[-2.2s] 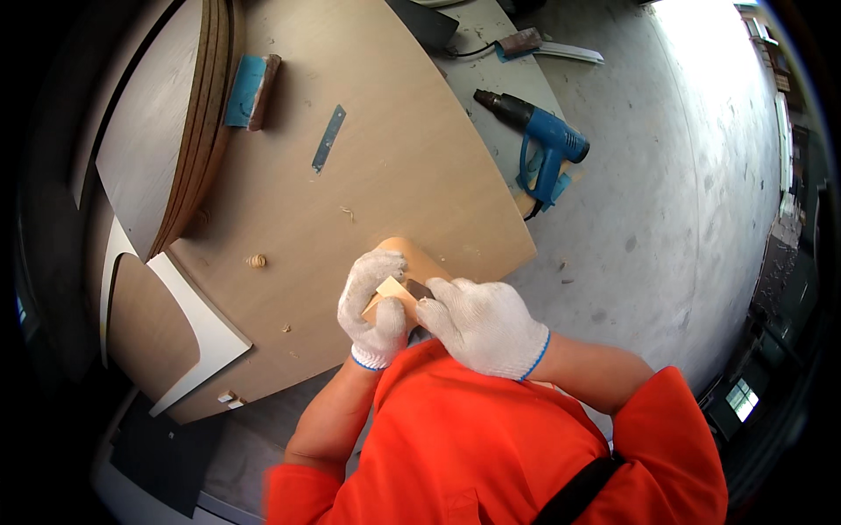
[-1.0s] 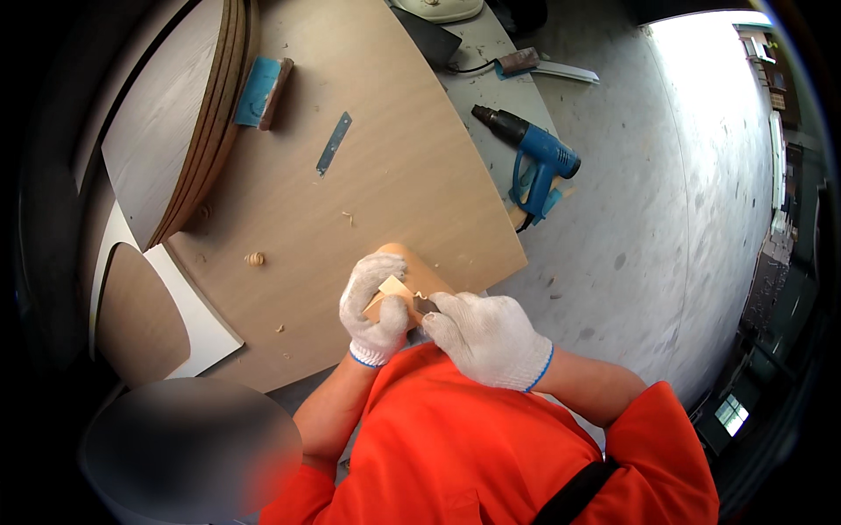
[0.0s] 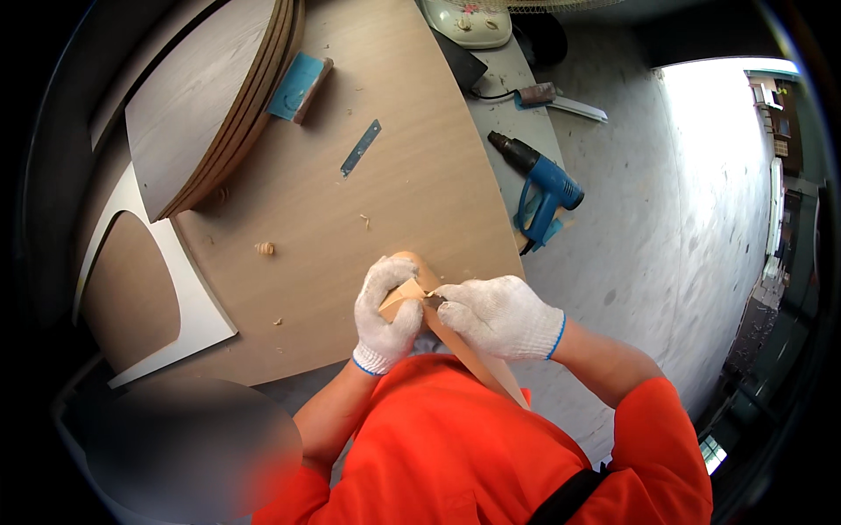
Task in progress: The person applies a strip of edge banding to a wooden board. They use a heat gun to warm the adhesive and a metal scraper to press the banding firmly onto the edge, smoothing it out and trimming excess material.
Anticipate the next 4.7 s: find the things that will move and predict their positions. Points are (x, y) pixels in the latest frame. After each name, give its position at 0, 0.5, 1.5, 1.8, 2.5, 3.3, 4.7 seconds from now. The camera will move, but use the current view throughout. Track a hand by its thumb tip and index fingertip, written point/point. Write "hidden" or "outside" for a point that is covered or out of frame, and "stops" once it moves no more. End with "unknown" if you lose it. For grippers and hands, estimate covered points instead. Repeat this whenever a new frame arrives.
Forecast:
curved wooden board with edge banding: (460, 344) (458, 335) (455, 329) (454, 328) (454, 326) (458, 328) (461, 326)
dark metal scraper blade: (436, 301) (433, 291) (428, 288) (426, 288) (427, 285) (431, 285) (491, 261)
left hand: (405, 302)/(410, 277) (416, 303)/(418, 281) (421, 303)/(418, 278) (424, 304)/(419, 277) (414, 298)/(419, 274) (407, 289)/(420, 274) (437, 326)/(422, 267)
right hand: (448, 314)/(446, 310) (442, 302)/(448, 301) (431, 296)/(445, 291) (431, 297)/(446, 287) (436, 295)/(440, 289) (439, 297)/(452, 284) (473, 292)/(484, 287)

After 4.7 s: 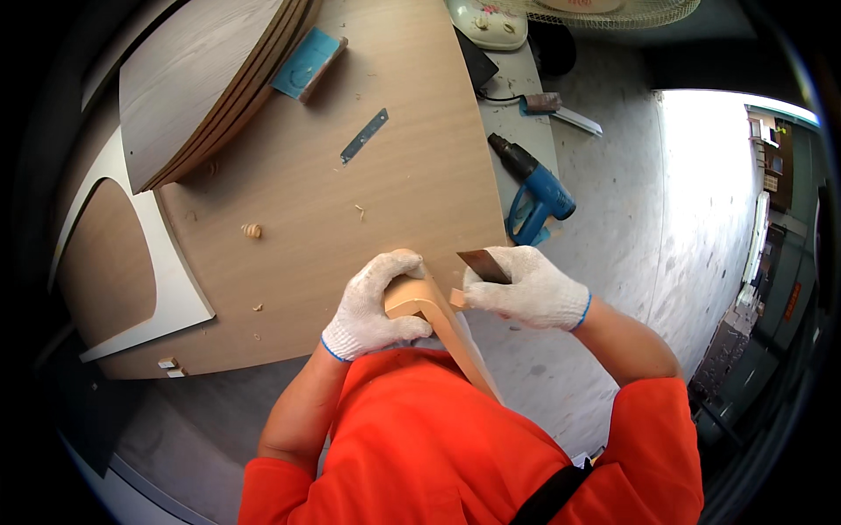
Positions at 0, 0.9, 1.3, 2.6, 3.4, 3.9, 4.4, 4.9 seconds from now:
dark metal scraper blade: (486, 266) (429, 292) (427, 292) (428, 290) (440, 294) (439, 309) (435, 302) (429, 294)
left hand: (425, 326)/(416, 265) (429, 310)/(433, 282) (431, 310)/(432, 281) (429, 305)/(432, 281) (429, 308)/(431, 281) (422, 320)/(429, 288) (422, 318)/(435, 286) (425, 312)/(436, 282)
right hand: (467, 296)/(476, 291) (434, 302)/(442, 298) (432, 301)/(437, 296) (439, 295)/(445, 293) (444, 303)/(450, 298) (439, 322)/(452, 314) (434, 321)/(448, 311) (433, 315)/(443, 301)

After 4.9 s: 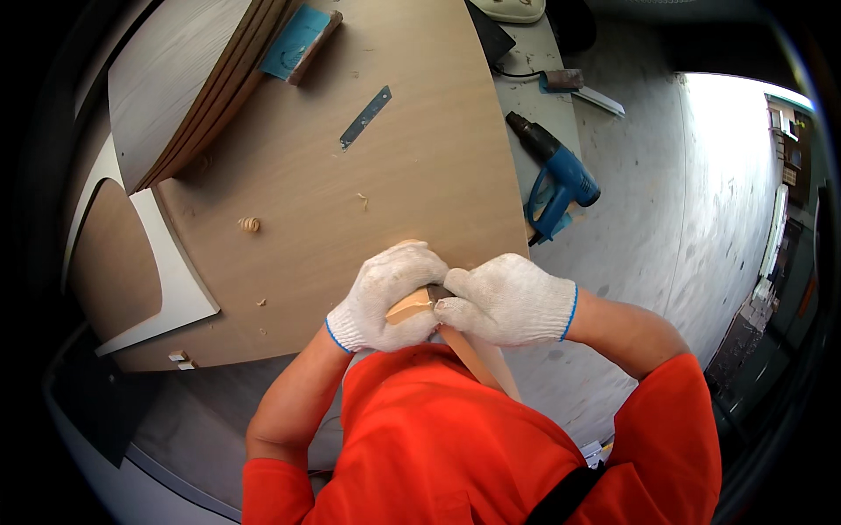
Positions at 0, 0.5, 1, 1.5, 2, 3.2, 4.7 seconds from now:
curved wooden board with edge banding: (461, 344) (461, 341) (461, 335) (459, 336) (460, 338) (458, 309) (456, 301)
dark metal scraper blade: (439, 293) (434, 288) (446, 292) (436, 288) (450, 292) (454, 336) (447, 323)
left hand: (434, 313)/(447, 279) (440, 312)/(443, 273) (440, 314)/(444, 275) (443, 313)/(445, 270) (436, 315)/(441, 270) (416, 317)/(429, 283) (427, 324)/(438, 293)
right hand: (441, 317)/(454, 299) (438, 306)/(451, 288) (449, 302)/(453, 288) (444, 303)/(458, 284) (449, 315)/(459, 299) (460, 354)/(460, 329) (452, 347)/(455, 337)

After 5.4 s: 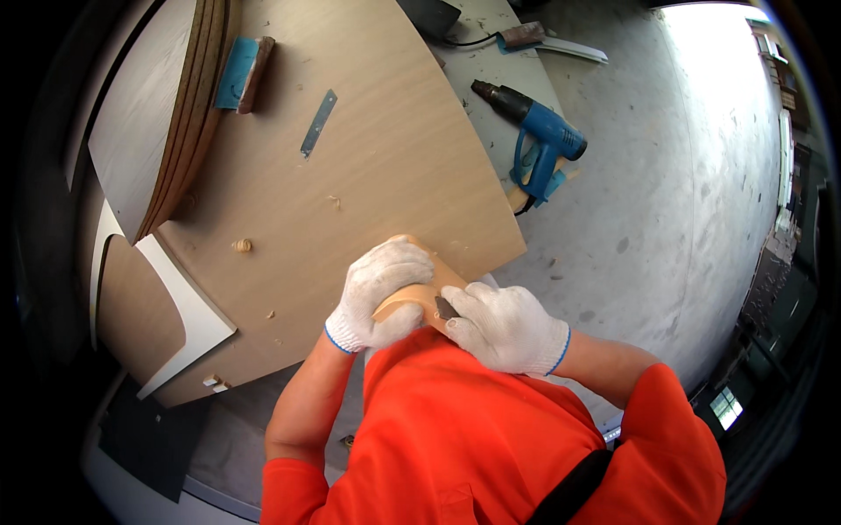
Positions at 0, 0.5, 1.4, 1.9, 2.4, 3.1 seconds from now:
curved wooden board with edge banding: (443, 283) (443, 289) (445, 320) (405, 296) (387, 265) (388, 273)
dark metal scraper blade: (447, 308) (459, 314) (488, 314) (515, 272) (496, 261) (505, 286)
left hand: (417, 309)/(425, 275) (419, 309)/(427, 271) (393, 317)/(399, 265) (303, 231)/(309, 224) (294, 185)/(281, 188) (277, 212)/(264, 205)
right hand: (456, 333)/(452, 318) (457, 338)/(458, 308) (487, 338)/(482, 311) (498, 298)/(509, 279) (479, 272)/(495, 263) (496, 294)/(512, 269)

